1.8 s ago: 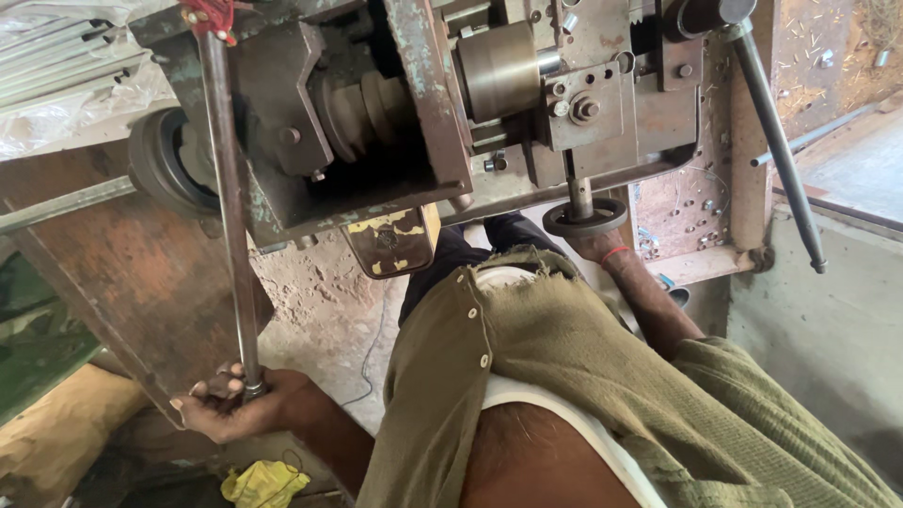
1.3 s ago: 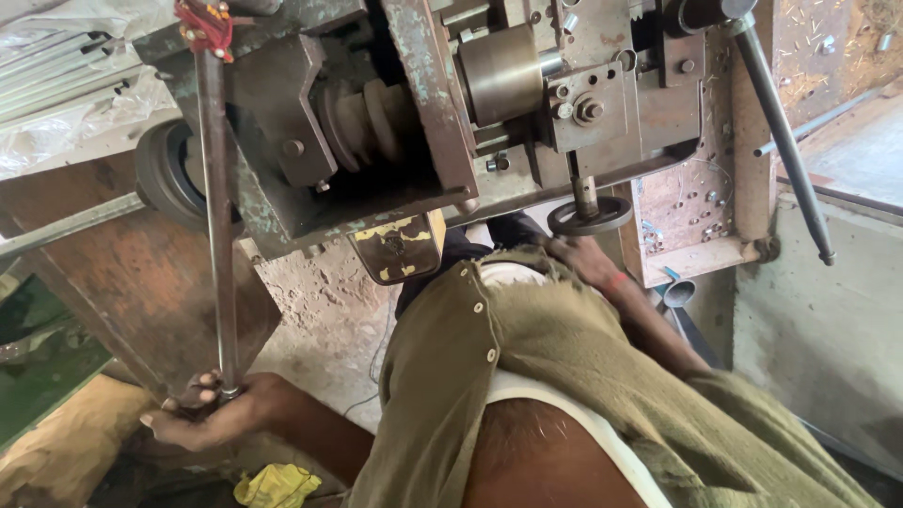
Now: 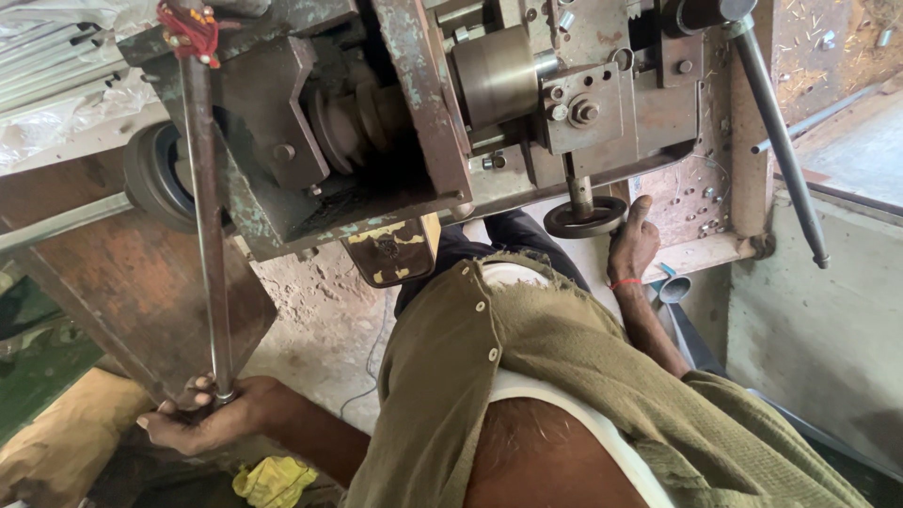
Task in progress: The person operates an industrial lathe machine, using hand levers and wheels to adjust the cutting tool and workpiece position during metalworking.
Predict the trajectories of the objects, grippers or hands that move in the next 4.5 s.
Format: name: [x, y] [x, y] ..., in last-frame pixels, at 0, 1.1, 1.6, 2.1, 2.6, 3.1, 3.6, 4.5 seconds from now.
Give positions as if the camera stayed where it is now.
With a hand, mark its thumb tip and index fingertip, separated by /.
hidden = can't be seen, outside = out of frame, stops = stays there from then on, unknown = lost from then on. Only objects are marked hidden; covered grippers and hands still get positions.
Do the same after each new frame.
left hand: [191, 389]/[146, 420] [178, 423]/[155, 417] [140, 427]/[161, 406] [138, 429]/[166, 403] [142, 429]/[168, 401] [144, 426]/[169, 403] [148, 430]/[157, 405] [140, 426]/[164, 404]
right hand: [649, 200]/[615, 234] [546, 232]/[554, 234] [581, 238]/[574, 230] [633, 206]/[600, 227] [648, 200]/[615, 238] [576, 228]/[569, 240] [556, 245]/[554, 247] [572, 234]/[569, 244]

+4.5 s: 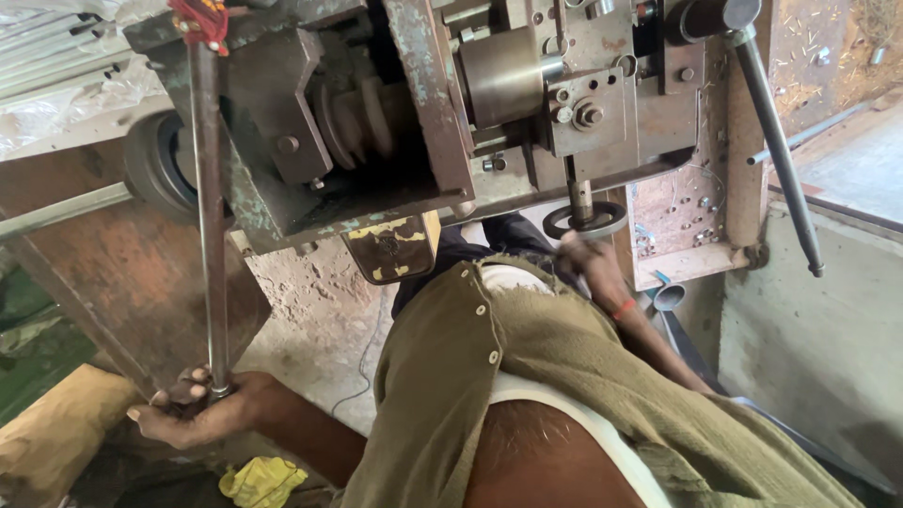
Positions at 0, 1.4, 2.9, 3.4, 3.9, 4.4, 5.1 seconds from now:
right hand: [571, 236]/[568, 246] [574, 217]/[569, 231] [642, 205]/[604, 230] [647, 201]/[618, 243] [549, 234]/[551, 232] [568, 246]/[565, 247] [559, 235]/[557, 228]

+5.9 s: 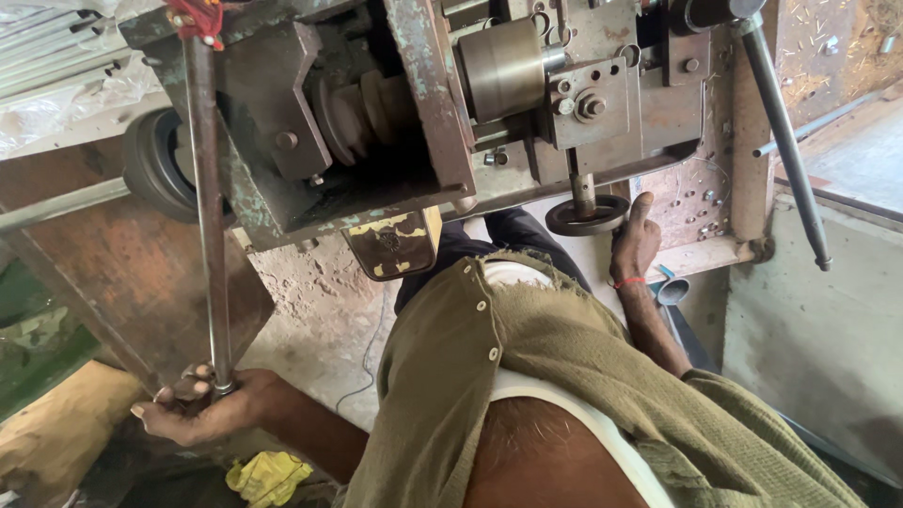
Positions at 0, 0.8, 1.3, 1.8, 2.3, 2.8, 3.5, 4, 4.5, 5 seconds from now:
left hand: [139, 418]/[160, 394] [137, 415]/[161, 396] [162, 420]/[179, 394] [129, 421]/[159, 398] [153, 428]/[152, 393] [147, 428]/[146, 389] [173, 401]/[145, 403] [158, 421]/[170, 393] [137, 420]/[156, 400] [143, 416]/[168, 393]
right hand: [651, 198]/[621, 239] [592, 216]/[587, 230] [591, 218]/[581, 211] [561, 224]/[562, 215] [652, 200]/[617, 237] [650, 195]/[621, 236] [611, 233]/[601, 240] [579, 223]/[579, 215] [554, 239]/[554, 231] [658, 199]/[625, 232]

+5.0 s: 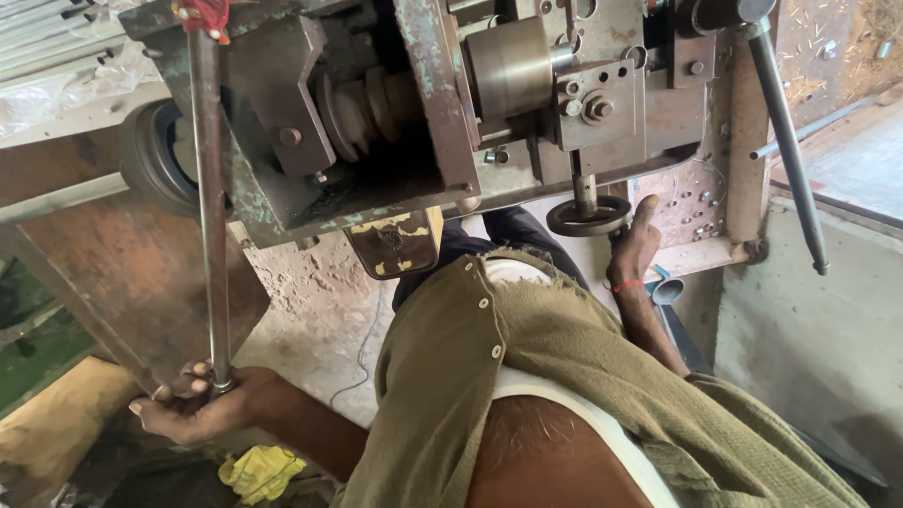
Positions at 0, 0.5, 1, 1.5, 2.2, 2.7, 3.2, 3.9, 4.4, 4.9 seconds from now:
left hand: [137, 415]/[162, 392] [138, 414]/[164, 390] [131, 416]/[162, 394] [150, 420]/[158, 393] [126, 414]/[153, 393] [129, 416]/[155, 389] [127, 418]/[158, 395] [137, 416]/[158, 398] [184, 371]/[153, 394] [130, 413]/[160, 394]
right hand: [658, 200]/[624, 232] [659, 193]/[629, 234] [558, 214]/[558, 218] [588, 218]/[585, 201] [558, 242]/[553, 252] [650, 199]/[614, 238] [650, 192]/[618, 234] [612, 236]/[597, 246] [558, 221]/[557, 211] [563, 226]/[563, 240]

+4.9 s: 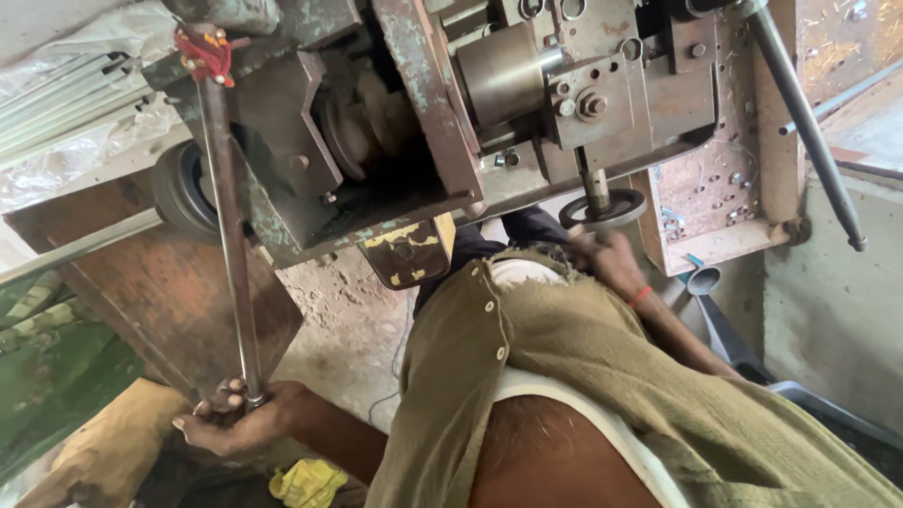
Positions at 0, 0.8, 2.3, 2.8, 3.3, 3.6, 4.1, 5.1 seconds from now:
long steel lever with red cloth: [233, 230] [237, 228] [232, 225] [238, 223] [239, 222] [226, 230] [164, 266] [223, 225]
black lathe handwheel: [602, 210] [604, 210] [603, 207] [603, 213] [605, 212] [598, 208] [563, 192] [595, 211]
left hand: [176, 429]/[201, 410] [183, 430]/[207, 406] [175, 430]/[202, 410] [178, 424]/[204, 403] [180, 425]/[202, 405] [177, 440]/[196, 411] [158, 478]/[182, 450] [165, 430]/[193, 410]
right hand: [579, 229]/[581, 243] [667, 183]/[639, 225] [610, 230]/[602, 233] [654, 197]/[620, 211] [671, 188]/[641, 230] [661, 182]/[630, 225] [588, 195]/[593, 199] [574, 222]/[574, 223]

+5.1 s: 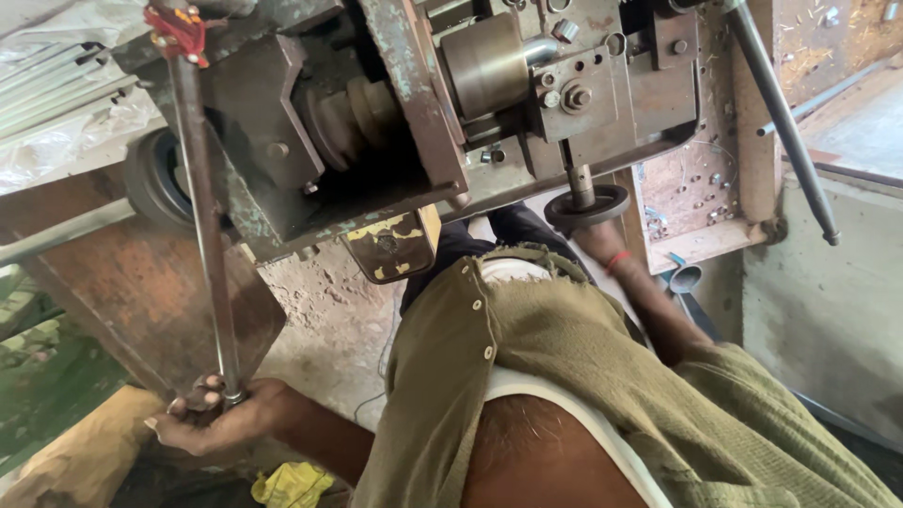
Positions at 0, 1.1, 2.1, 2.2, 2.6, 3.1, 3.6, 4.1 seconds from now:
long steel lever with red cloth: [207, 219] [213, 215] [212, 220] [213, 219] [212, 220] [213, 219] [214, 219] [236, 222]
left hand: [148, 428]/[177, 407] [155, 423]/[185, 401] [156, 425]/[183, 407] [156, 423]/[185, 404] [154, 426]/[183, 406] [158, 426]/[183, 404] [151, 424]/[173, 404] [229, 382]/[188, 422]
right hand: [565, 218]/[564, 219] [653, 180]/[626, 226] [653, 178]/[628, 224] [654, 178]/[627, 224] [653, 178]/[628, 224] [579, 223]/[582, 237] [565, 240]/[562, 247] [568, 221]/[558, 209]

